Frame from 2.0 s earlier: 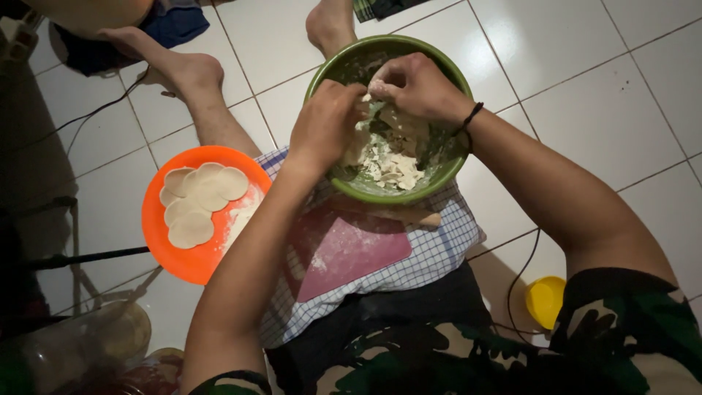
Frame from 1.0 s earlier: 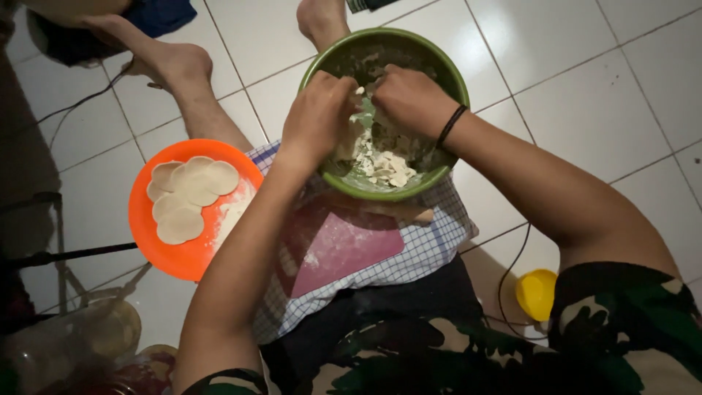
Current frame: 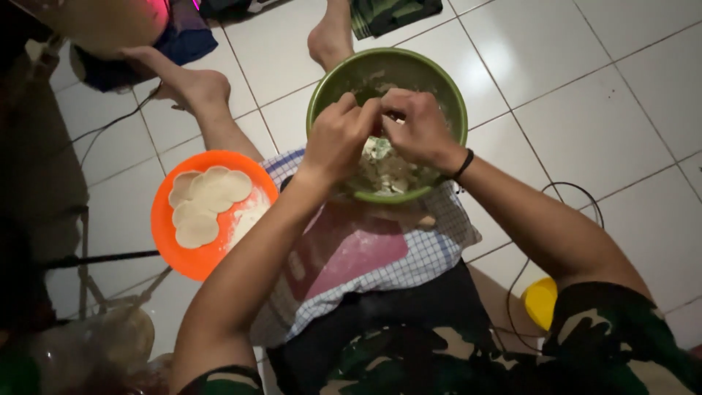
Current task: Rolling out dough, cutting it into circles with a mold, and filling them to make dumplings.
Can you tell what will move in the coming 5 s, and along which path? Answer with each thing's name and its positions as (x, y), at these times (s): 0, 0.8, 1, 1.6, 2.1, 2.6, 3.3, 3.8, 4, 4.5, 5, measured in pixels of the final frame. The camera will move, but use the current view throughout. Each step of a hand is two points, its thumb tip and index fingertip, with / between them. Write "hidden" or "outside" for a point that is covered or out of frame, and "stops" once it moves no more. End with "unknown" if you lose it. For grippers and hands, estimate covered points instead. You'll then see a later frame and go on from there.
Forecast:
small piece of dough: (364, 159) (354, 245) (349, 250) (345, 235) (340, 234) (339, 236) (341, 247) (337, 247) (346, 240) (340, 245) (339, 254)
left hand: (365, 111)/(374, 110) (353, 270)/(352, 253) (346, 267)/(347, 259) (341, 244)/(337, 235) (337, 240)/(336, 230) (335, 242)/(333, 228) (351, 264)/(337, 240) (342, 257)/(326, 230) (342, 257)/(327, 228) (340, 257)/(330, 237) (338, 259)/(338, 257)
right hand: (380, 119)/(379, 132) (352, 239)/(348, 232) (349, 248)/(345, 241) (344, 242)/(341, 234) (336, 239)/(337, 231) (344, 234)/(341, 217) (346, 249)/(341, 229) (339, 255)/(335, 231) (341, 249)/(341, 230) (339, 253)/(339, 225) (336, 253)/(335, 241)

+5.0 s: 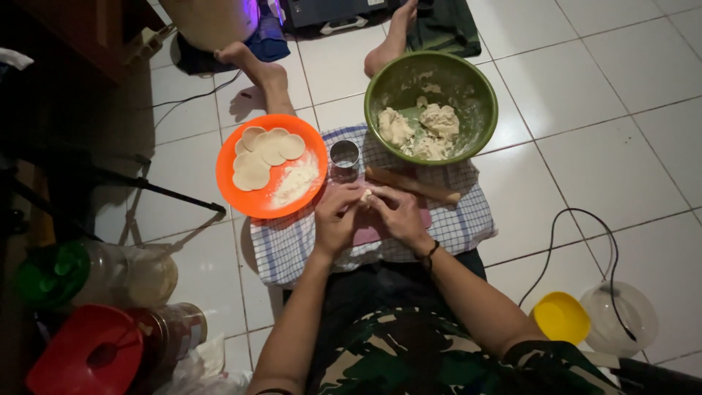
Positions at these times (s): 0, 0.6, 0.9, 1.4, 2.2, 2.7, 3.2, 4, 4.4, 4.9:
left hand: (364, 199)/(366, 193) (373, 207)/(361, 180) (373, 207)/(359, 180) (374, 207)/(363, 185) (361, 195)/(361, 184) (365, 198)/(359, 178) (361, 191)/(359, 179) (364, 195)/(360, 186) (362, 192)/(360, 183) (362, 194)/(359, 180)
right hand: (362, 199)/(362, 189) (372, 191)/(372, 171) (370, 190)/(366, 177) (366, 196)/(363, 192) (358, 201)/(362, 171) (365, 199)/(363, 171) (364, 196)/(369, 172) (369, 193)/(362, 180) stops

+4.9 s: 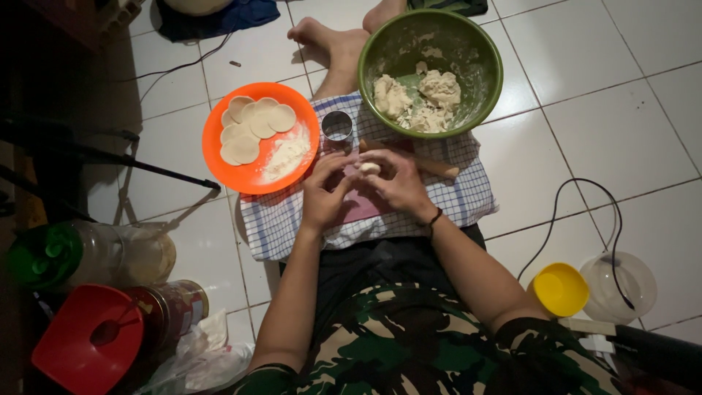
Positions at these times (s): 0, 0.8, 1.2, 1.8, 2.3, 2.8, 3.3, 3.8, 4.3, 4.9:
small piece of dough: (370, 168) (357, 174) (357, 175) (353, 169) (355, 173) stops
right hand: (363, 180)/(359, 155) (357, 179)/(352, 160) (363, 179)/(359, 168) (357, 181)/(356, 165) (360, 177)/(357, 165) (355, 182)/(353, 169) (355, 185)/(360, 145) (365, 171)/(361, 162) (364, 181)/(361, 176) (360, 180)/(359, 169)

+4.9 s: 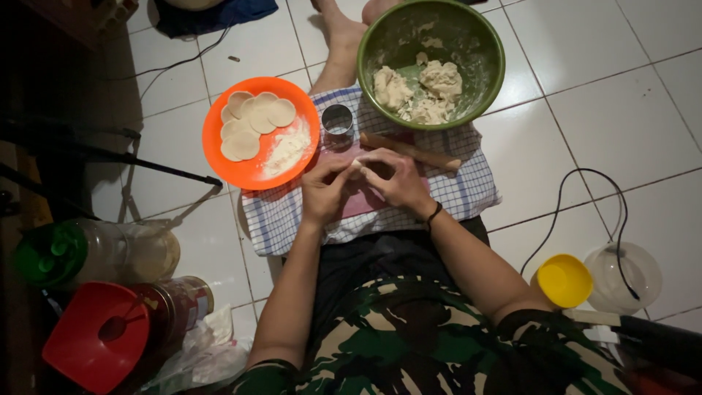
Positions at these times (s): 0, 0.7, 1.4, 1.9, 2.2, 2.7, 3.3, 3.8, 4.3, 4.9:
left hand: (359, 164)/(353, 161) (344, 156)/(344, 150) (348, 161)/(348, 155) (356, 166)/(350, 149) (355, 166)/(353, 155) (358, 172)/(352, 152) (344, 161)/(353, 150) (352, 164)/(352, 147) (360, 170)/(359, 156) (359, 170)/(355, 149)
right hand: (360, 173)/(358, 162) (373, 177)/(360, 142) (349, 177)/(348, 146) (351, 176)/(346, 148) (350, 184)/(346, 149) (357, 180)/(349, 146) (358, 171)/(359, 134) (357, 166)/(357, 139) (358, 172)/(352, 156) (355, 185)/(353, 144)

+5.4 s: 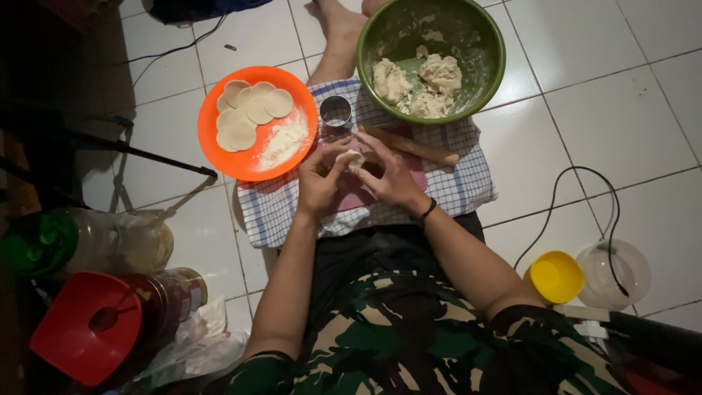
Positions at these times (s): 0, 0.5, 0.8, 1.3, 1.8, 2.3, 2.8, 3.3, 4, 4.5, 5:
left hand: (352, 156)/(351, 145) (355, 161)/(357, 147) (353, 156)/(354, 144) (352, 156)/(357, 143) (357, 163)/(363, 162) (348, 157)/(350, 137) (347, 158)/(347, 142) (349, 160)/(345, 153) (351, 162)/(349, 154) (345, 155)/(345, 147) (344, 161)/(343, 142)
right hand: (352, 174)/(351, 133) (352, 170)/(350, 141) (356, 161)/(357, 129) (345, 177)/(348, 133) (354, 175)/(349, 136) (354, 162)/(351, 139) (353, 157)/(356, 138) (356, 161)/(356, 152) (356, 163)/(353, 159) (349, 169)/(350, 138) (353, 161)/(351, 150)

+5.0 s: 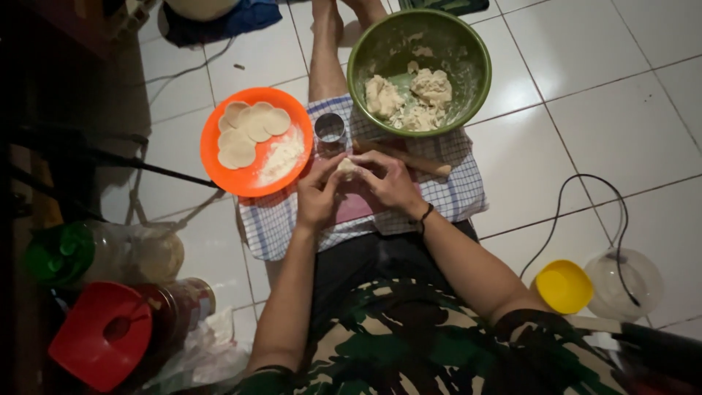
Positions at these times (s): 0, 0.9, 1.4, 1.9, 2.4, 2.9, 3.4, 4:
left hand: (342, 173)/(342, 154) (349, 168)/(348, 155) (350, 167)/(351, 157) (350, 171)/(352, 157) (350, 172)/(352, 157) (352, 171)/(354, 158) (349, 171)/(350, 159) (355, 175)/(357, 159)

